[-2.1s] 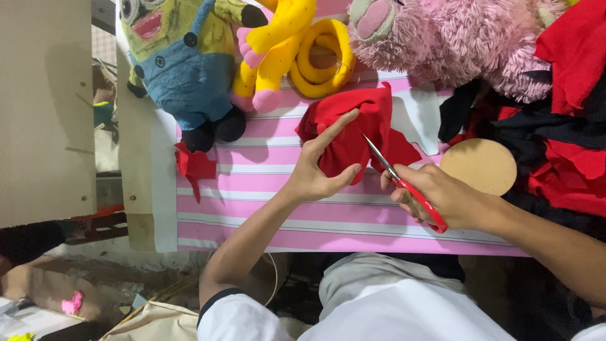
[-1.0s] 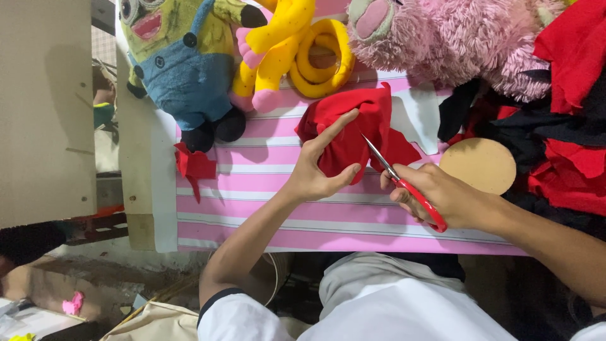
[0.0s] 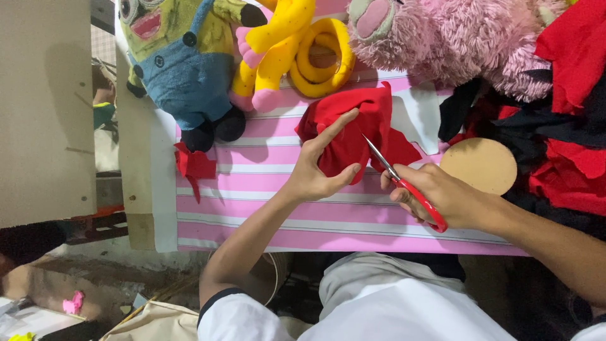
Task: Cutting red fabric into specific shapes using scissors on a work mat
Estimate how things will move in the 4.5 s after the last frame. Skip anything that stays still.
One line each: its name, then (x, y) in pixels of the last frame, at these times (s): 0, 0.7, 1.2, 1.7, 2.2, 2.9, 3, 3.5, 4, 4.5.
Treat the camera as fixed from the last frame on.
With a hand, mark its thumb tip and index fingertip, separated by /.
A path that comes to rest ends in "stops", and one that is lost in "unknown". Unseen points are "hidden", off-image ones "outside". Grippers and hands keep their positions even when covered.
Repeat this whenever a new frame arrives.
left hand: (359, 168)/(354, 110) (357, 166)/(351, 109) (360, 169)/(353, 110) (369, 178)/(364, 118) (377, 185)/(369, 122) (376, 184)/(368, 122) (376, 185)/(369, 122) (375, 183)/(368, 121) (368, 181)/(366, 120) (366, 179)/(366, 115)
right hand: (387, 194)/(396, 202) (389, 194)/(398, 200) (402, 204)/(396, 202) (402, 202)/(397, 203) (402, 199)/(403, 203) (394, 198)/(401, 204) stops

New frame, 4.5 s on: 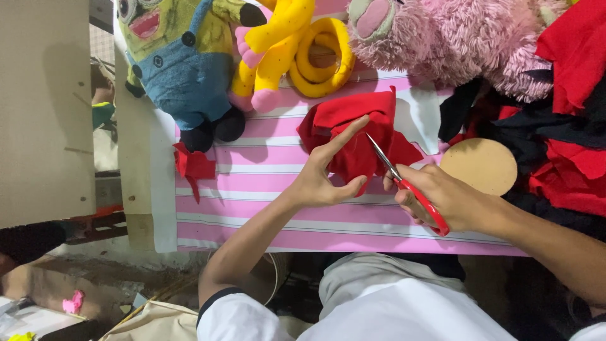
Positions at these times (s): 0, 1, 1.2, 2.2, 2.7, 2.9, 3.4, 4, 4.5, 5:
left hand: (365, 179)/(365, 115) (353, 183)/(364, 121) (353, 183)/(364, 121) (348, 180)/(364, 119) (342, 179)/(362, 120) stops

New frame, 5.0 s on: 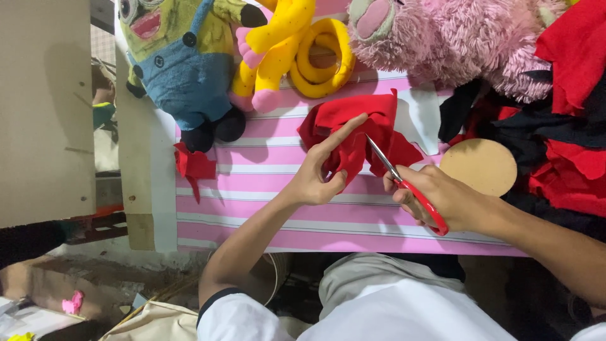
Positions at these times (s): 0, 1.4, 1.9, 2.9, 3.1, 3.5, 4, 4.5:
left hand: (340, 178)/(363, 119) (337, 148)/(343, 104) (338, 147)/(342, 109) (346, 164)/(355, 121) (347, 167)/(357, 122) (349, 169)/(363, 123) stops
right hand: (392, 196)/(393, 200) (398, 208)/(399, 200) (398, 205)/(398, 200) (395, 210)/(398, 200) (395, 211)/(399, 204) (393, 202)/(398, 201) stops

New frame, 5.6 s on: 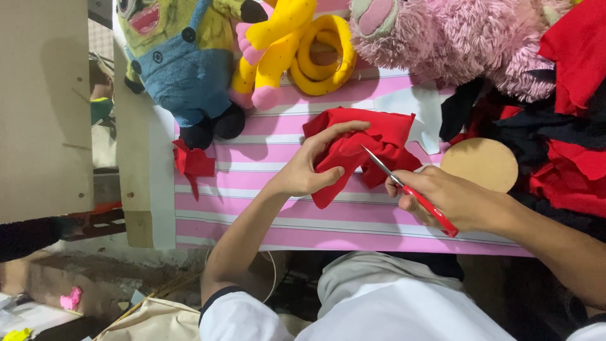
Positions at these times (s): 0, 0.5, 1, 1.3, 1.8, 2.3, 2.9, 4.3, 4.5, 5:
red fabric piece: (361, 143) (362, 142) (364, 139) (364, 139) (366, 133) (368, 130) stops
left hand: (342, 178)/(362, 127) (344, 156)/(354, 111) (337, 136)/(338, 109) (330, 130)/(336, 112) (355, 156)/(369, 161) (351, 152)/(354, 142) (349, 151)/(335, 135) (359, 152)/(336, 115) stops
right hand: (396, 203)/(395, 204) (396, 208)/(399, 202) (393, 198)/(402, 203) (401, 193)/(399, 203) (409, 184)/(404, 198) (406, 194)/(395, 197) (407, 199)/(393, 201) (400, 201)/(392, 201) stops

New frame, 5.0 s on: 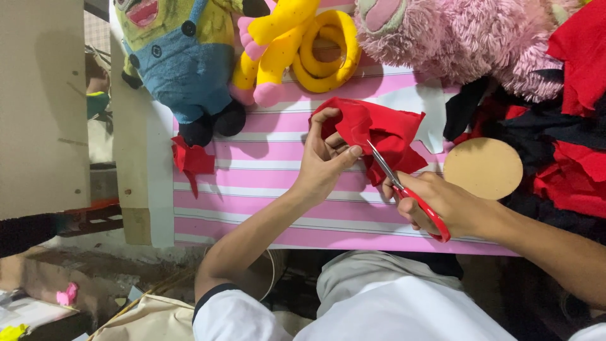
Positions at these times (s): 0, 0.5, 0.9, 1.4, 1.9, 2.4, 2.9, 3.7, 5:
left hand: (358, 150)/(336, 113) (355, 149)/(331, 108) (355, 149)/(332, 106) (355, 151)/(332, 104) (355, 150)/(334, 104) (353, 149)/(332, 105) (355, 149)/(335, 103) (357, 153)/(332, 95) (355, 151)/(332, 94)
right hand: (402, 202)/(392, 204) (402, 211)/(395, 198) (398, 212)/(397, 199) (397, 212)/(393, 200) (396, 211)/(393, 200) (396, 211)/(393, 199) (397, 213)/(393, 200) (397, 213)/(395, 202) (392, 212)/(392, 205)

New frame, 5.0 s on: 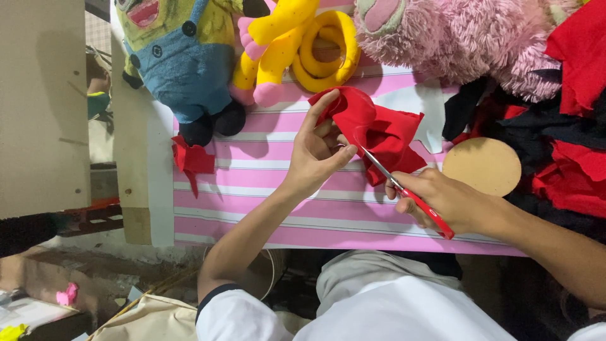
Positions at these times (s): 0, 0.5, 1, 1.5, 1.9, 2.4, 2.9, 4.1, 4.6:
red-handled scissors: (406, 192) (407, 192) (408, 192) (408, 193) (408, 193) (406, 197) (396, 186) (392, 184) (392, 184)
right hand: (393, 211)/(392, 203) (394, 211)/(393, 205) (394, 212)/(394, 206) (394, 212)/(395, 206) (394, 211)/(393, 206) (389, 214)/(390, 191) (400, 201)/(387, 172) (510, 340)/outside outside

